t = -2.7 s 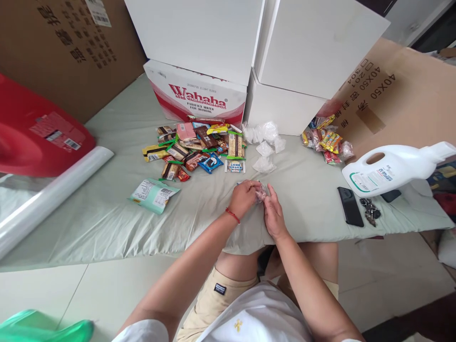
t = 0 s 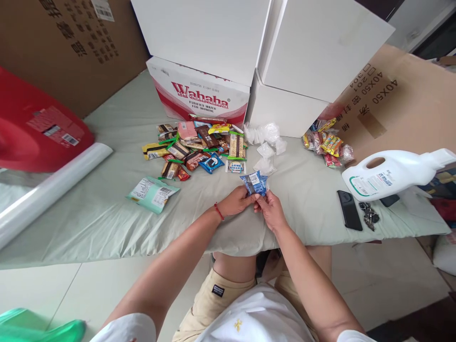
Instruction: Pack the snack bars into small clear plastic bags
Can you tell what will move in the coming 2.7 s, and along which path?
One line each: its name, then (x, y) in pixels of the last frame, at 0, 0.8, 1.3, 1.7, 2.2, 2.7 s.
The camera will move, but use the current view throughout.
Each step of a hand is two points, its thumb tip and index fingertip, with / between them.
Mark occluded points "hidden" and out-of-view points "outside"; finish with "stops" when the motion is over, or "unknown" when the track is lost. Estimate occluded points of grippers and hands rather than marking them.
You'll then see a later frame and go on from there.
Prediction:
clear bag of blue snack bars: (254, 183) (271, 191) (342, 140) stops
small empty clear plastic bag: (264, 166) (264, 166) (264, 166) (264, 166) (252, 173) (257, 180)
left hand: (263, 196)/(258, 205) (265, 203)/(252, 208) (262, 201)/(255, 205) (252, 192)/(256, 193) (251, 182)/(249, 174) (243, 171)/(236, 171)
right hand: (256, 194)/(256, 194) (278, 195)/(281, 206) (322, 160)/(323, 167) (285, 175)/(284, 178) (255, 178)/(256, 179) (268, 188)/(271, 189)

